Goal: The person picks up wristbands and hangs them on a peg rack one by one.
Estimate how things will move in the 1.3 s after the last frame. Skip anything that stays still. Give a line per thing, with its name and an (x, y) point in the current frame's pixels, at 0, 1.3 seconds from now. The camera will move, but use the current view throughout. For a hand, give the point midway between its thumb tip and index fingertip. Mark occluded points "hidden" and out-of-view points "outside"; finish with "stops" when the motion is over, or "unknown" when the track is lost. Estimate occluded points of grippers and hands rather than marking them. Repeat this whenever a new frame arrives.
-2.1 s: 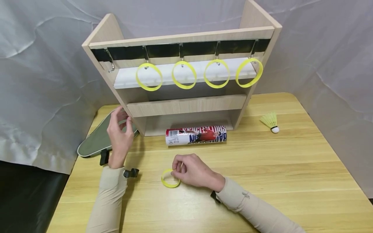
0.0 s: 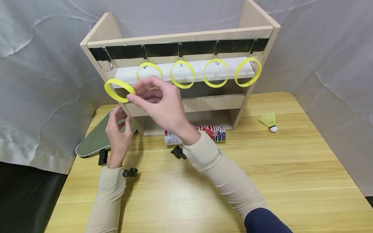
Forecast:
yellow silicone wristband: (120, 91) (120, 79)
right hand: (133, 95) (154, 111)

